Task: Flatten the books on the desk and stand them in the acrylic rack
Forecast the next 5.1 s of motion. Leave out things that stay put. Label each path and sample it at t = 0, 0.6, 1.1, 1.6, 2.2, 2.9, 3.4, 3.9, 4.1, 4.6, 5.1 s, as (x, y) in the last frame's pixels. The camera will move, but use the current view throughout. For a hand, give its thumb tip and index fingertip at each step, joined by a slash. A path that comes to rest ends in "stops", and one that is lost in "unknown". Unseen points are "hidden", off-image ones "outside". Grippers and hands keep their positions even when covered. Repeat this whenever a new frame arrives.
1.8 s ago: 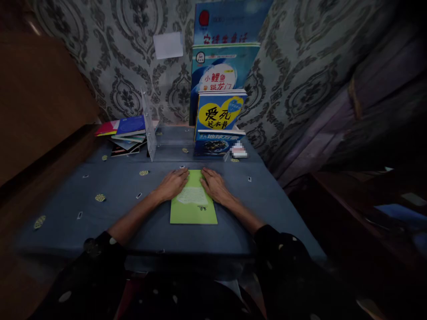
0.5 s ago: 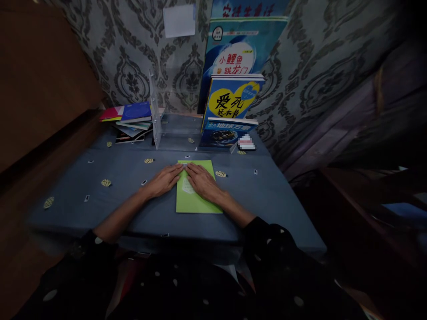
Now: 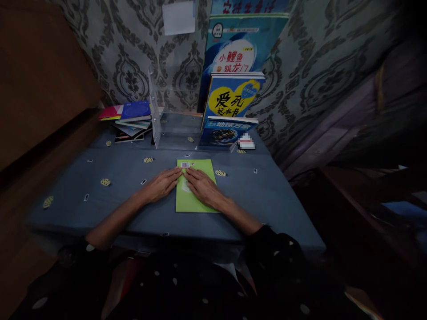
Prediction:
green paperback with a girl on the front cover: (197, 185) (197, 185) (197, 185) (197, 185) (197, 185) (197, 185) (197, 185) (194, 199) (191, 220) (196, 180) (195, 187)
left hand: (177, 182)/(184, 173) (176, 193)/(185, 184) (175, 201)/(185, 192) (173, 211)/(186, 201) (174, 222)/(187, 210) (214, 233)/(220, 214) (207, 200)/(212, 189) (184, 179)/(188, 171) (186, 188)/(192, 182) (177, 172)/(178, 180) (177, 177)/(179, 169)
right hand: (187, 183)/(180, 174) (186, 195)/(178, 185) (186, 206)/(179, 195) (187, 217)/(179, 204) (198, 228)/(188, 213) (225, 225)/(216, 207) (223, 218)/(216, 202) (220, 234)/(208, 218) (219, 235)/(202, 227) (213, 160)/(215, 170) (206, 177)/(202, 173)

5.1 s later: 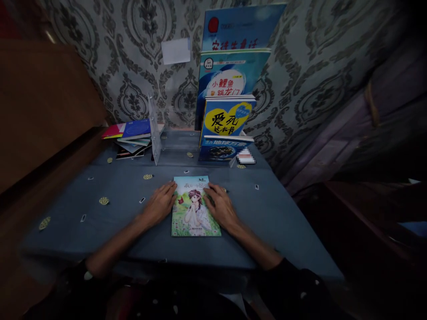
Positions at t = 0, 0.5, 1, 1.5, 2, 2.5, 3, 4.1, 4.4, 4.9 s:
left hand: (175, 195)/(178, 186) (178, 189)/(180, 182) (182, 190)/(183, 181) (186, 190)/(187, 181) (193, 190)/(193, 181) (200, 190)/(202, 181) (204, 188)/(209, 180) (206, 201)/(212, 193) (207, 206)/(213, 197) (208, 216)/(215, 207)
right hand: (205, 195)/(201, 190) (205, 196)/(199, 189) (203, 196)/(200, 187) (202, 191)/(199, 182) (202, 191)/(199, 182) (204, 191)/(199, 181) (208, 188)/(202, 182) (212, 208)/(205, 196) (214, 212)/(206, 200) (217, 225)/(208, 212)

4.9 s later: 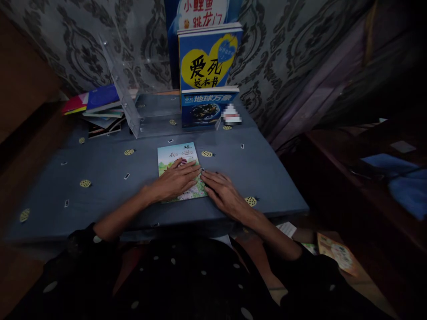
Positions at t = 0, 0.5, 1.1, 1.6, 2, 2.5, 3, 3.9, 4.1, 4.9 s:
left hand: (195, 180)/(202, 171) (198, 195)/(204, 183) (195, 218)/(199, 199) (168, 221)/(171, 203) (165, 219)/(170, 206) (164, 214)/(172, 200) (171, 182)/(171, 167) (165, 164)/(164, 159) (174, 164)/(172, 156) (160, 181)/(177, 172)
right hand: (205, 187)/(195, 177) (209, 200)/(199, 188) (212, 205)/(199, 194) (196, 207)/(186, 199) (160, 202)/(151, 191) (171, 157)/(170, 146) (183, 174)/(181, 160) (190, 179)/(186, 165) (192, 176)/(195, 155) (202, 172)/(191, 172)

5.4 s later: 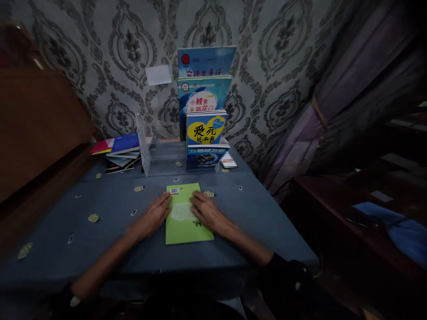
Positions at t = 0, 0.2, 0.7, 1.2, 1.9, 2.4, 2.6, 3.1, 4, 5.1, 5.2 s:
left hand: (169, 209)/(173, 197) (170, 200)/(171, 191) (177, 197)/(178, 190) (187, 197)/(190, 188) (198, 194)/(202, 187) (197, 195)/(203, 189) (198, 197)/(204, 192) (202, 216)/(210, 211) (197, 257)/(207, 242) (168, 258)/(178, 245) (168, 257)/(178, 243)
right hand: (191, 207)/(188, 201) (191, 200)/(189, 191) (192, 201)/(189, 191) (195, 198)/(190, 187) (202, 186)/(200, 178) (203, 183)/(197, 177) (202, 183)/(196, 179) (201, 184)/(195, 181) (197, 189)/(192, 184) (166, 210)/(160, 199) (170, 201)/(165, 191)

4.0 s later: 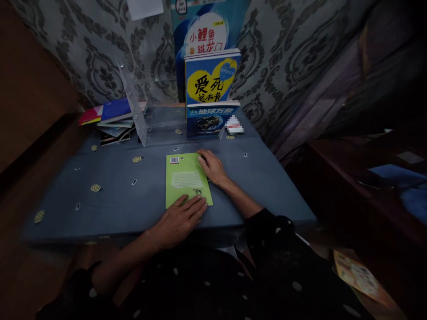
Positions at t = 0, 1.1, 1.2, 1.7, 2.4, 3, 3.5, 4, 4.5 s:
green paperback with a girl on the front cover: (187, 180) (187, 180) (187, 180) (193, 200) (199, 206) (219, 116) (207, 117) stops
left hand: (198, 219)/(207, 206) (170, 221)/(179, 209) (170, 220)/(180, 208) (172, 227)/(183, 210) (171, 223)/(190, 217) (192, 117)/(196, 117) (192, 117)/(189, 113) (190, 119)/(187, 119) (190, 120)/(186, 120)
right hand: (198, 157)/(193, 153) (166, 179)/(159, 169) (170, 171)/(165, 161) (187, 192)/(183, 172) (222, 226)/(209, 208) (240, 118)/(232, 111) (227, 114)/(225, 113) stops

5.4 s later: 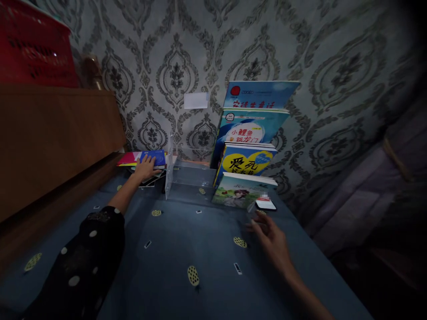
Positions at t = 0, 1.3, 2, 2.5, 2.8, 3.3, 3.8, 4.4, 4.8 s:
royal blue book with a circle of white text: (153, 159) (175, 248) (204, 269) stops
left hand: (160, 169)/(156, 159) (173, 280)/(181, 261) (188, 253)/(188, 238) (189, 240)/(190, 227) (192, 239)/(195, 228) (204, 241)/(211, 232) (213, 239)/(223, 232) (212, 240)/(224, 239) (213, 242)/(226, 239)
right hand: (251, 218)/(253, 212) (235, 237)/(229, 233) (213, 261)/(209, 244) (213, 261)/(209, 243) (213, 262)/(209, 243) (213, 263)/(208, 242) (213, 262)/(211, 244) (212, 262)/(215, 240) (211, 262)/(215, 223)

